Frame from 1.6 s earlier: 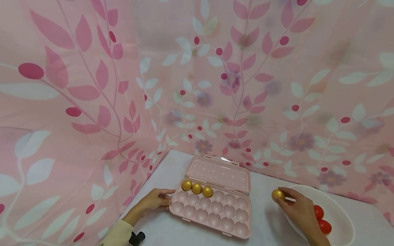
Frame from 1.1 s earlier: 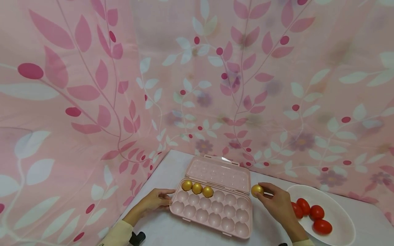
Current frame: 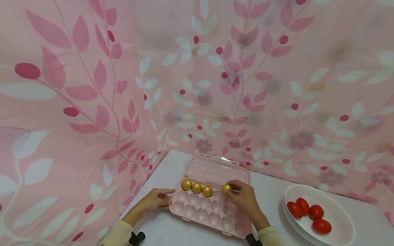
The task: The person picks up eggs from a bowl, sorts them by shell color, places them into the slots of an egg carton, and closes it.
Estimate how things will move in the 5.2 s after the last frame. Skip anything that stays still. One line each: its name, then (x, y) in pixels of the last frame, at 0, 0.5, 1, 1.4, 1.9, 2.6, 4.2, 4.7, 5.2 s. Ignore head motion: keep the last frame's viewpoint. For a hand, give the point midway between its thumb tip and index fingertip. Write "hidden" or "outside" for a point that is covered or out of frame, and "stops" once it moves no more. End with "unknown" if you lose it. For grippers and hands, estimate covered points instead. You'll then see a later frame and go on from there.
gold egg: (227, 189) (222, 192) (219, 194) stops
right hand: (225, 189) (220, 192) (217, 194) (217, 195) (220, 195) (244, 191) unknown

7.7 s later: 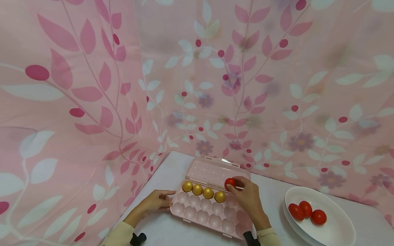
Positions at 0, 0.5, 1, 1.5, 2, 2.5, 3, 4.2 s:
red egg: (230, 184) (212, 186) (198, 190) (189, 193) (186, 194) (184, 195) stops
right hand: (229, 183) (210, 186) (195, 190) (186, 193) (183, 194) (182, 195) (181, 198) (237, 179)

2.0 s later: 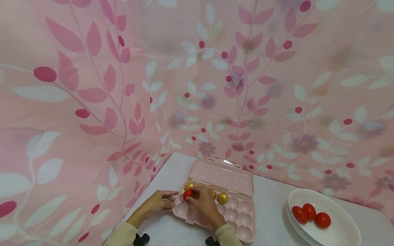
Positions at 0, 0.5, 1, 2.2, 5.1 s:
right hand: (186, 195) (185, 196) (184, 199) (240, 180) unknown

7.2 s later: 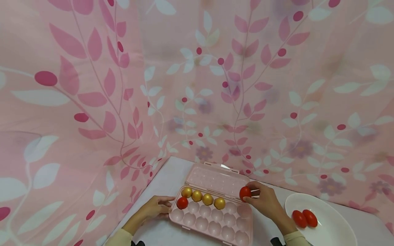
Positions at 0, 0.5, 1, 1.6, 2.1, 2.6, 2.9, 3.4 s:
red egg: (245, 193) (222, 194) (207, 197) (196, 202) (195, 204) stops
right hand: (244, 194) (221, 195) (204, 197) (193, 205) (192, 206) (193, 209) (199, 208) (234, 193)

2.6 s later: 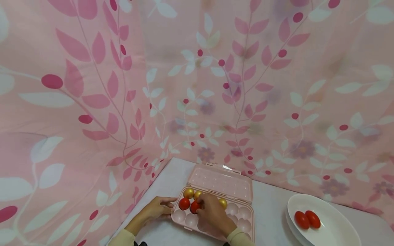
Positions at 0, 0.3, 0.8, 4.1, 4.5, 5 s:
red egg: (313, 219) (313, 219) (313, 219) (305, 204) (288, 188) (257, 189)
right hand: (195, 209) (201, 209) (236, 194) (299, 201) (284, 189) (254, 187)

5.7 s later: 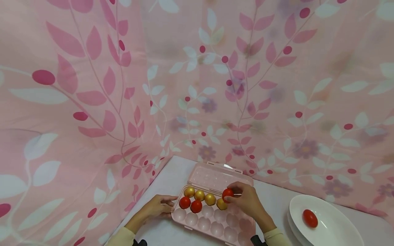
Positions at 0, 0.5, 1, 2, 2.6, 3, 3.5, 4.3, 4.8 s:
red egg: (228, 195) (215, 202) (212, 204) (208, 211) stops
right hand: (225, 194) (211, 202) (209, 205) (203, 211) (210, 206) (230, 197) (268, 193) (304, 215) unknown

